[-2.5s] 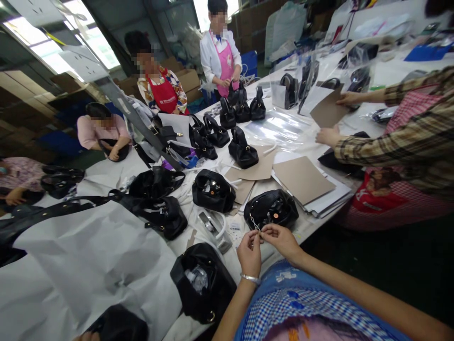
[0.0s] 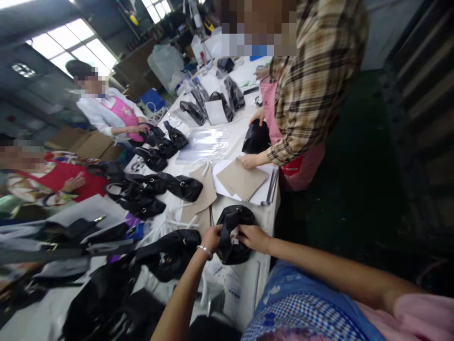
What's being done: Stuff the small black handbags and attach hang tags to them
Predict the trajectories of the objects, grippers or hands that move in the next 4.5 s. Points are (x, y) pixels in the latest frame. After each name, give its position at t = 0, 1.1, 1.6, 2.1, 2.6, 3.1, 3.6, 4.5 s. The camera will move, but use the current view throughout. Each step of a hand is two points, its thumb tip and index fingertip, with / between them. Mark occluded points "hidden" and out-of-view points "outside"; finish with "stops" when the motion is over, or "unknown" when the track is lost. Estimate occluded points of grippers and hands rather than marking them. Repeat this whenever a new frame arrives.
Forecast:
white hang tag with string: (235, 234) (236, 239) (236, 239) hidden hidden hidden (226, 232) (227, 228)
left hand: (229, 236)/(226, 237) (233, 235)/(228, 224) (235, 242)/(234, 232) (235, 241)/(233, 240) (220, 232)/(215, 224) (220, 231)/(214, 226) (218, 234)/(214, 227) (223, 230)/(218, 226)
right hand: (237, 237)/(234, 233) (246, 244)/(244, 243) (247, 244)/(244, 243) (237, 237)/(237, 232) (242, 247)/(232, 235) (239, 239)/(232, 232) (240, 236)/(239, 235) (243, 235)/(234, 236)

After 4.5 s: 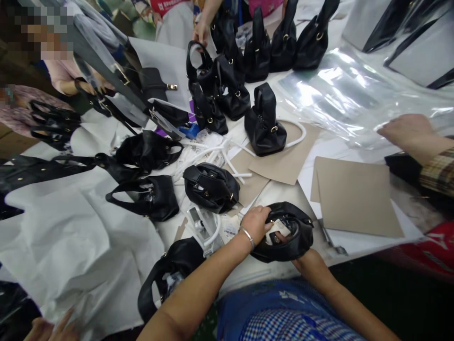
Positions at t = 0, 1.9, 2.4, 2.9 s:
white hang tag with string: (280, 228) hidden hidden (265, 234)
left hand: (273, 224)/(271, 213) (265, 234)/(267, 228) (265, 232)/(266, 225) (265, 226)/(265, 222)

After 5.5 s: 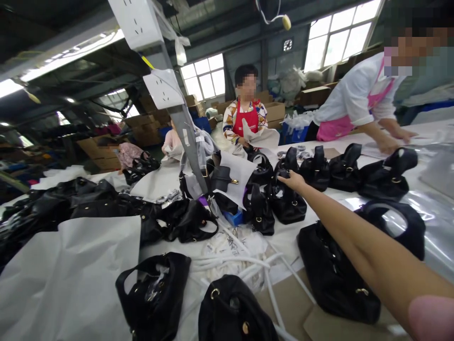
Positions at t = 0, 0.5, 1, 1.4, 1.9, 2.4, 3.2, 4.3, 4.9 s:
small black handbag: (287, 199) (297, 191) hidden hidden hidden hidden hidden hidden hidden
right hand: (280, 178)/(284, 176) (297, 157)/(295, 162) unknown

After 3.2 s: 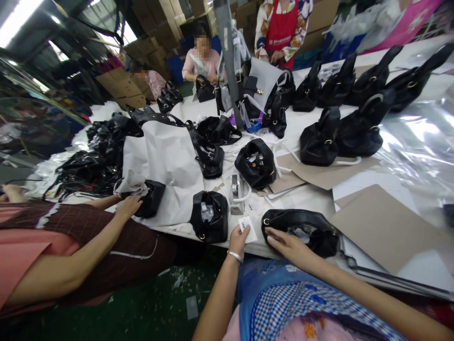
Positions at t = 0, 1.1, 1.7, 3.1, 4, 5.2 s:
small black handbag: (301, 233) (277, 229) (287, 230) (296, 230) stops
white hang tag with string: (247, 229) (254, 253) (289, 256) (276, 248) (267, 244) (263, 240)
left hand: (250, 225)/(250, 224) (253, 220)/(261, 224) (264, 222)/(267, 219) (263, 228)/(263, 230) (265, 240)/(265, 240) (264, 239)/(264, 236)
right hand: (269, 239)/(263, 232) (251, 234)/(248, 234) (274, 225)/(276, 225) (273, 240)/(273, 233) (272, 246)/(268, 243) (266, 244)/(266, 242)

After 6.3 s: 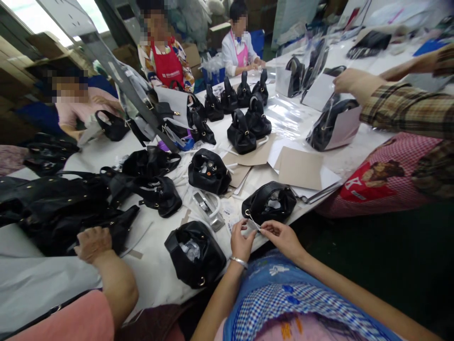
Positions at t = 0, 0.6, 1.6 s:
white hang tag with string: (251, 228) (270, 226) (278, 203)
left hand: (254, 232)/(248, 221) (267, 224)/(267, 225) (264, 206)/(258, 194)
right hand: (262, 231)/(261, 228) (279, 233)/(279, 241) (290, 207)/(287, 207)

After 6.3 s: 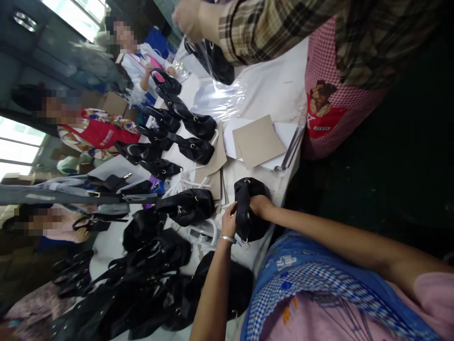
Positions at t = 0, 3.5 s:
left hand: (240, 209)/(240, 203) (234, 200)/(233, 196)
right hand: (248, 204)/(248, 206) (266, 206)/(263, 203)

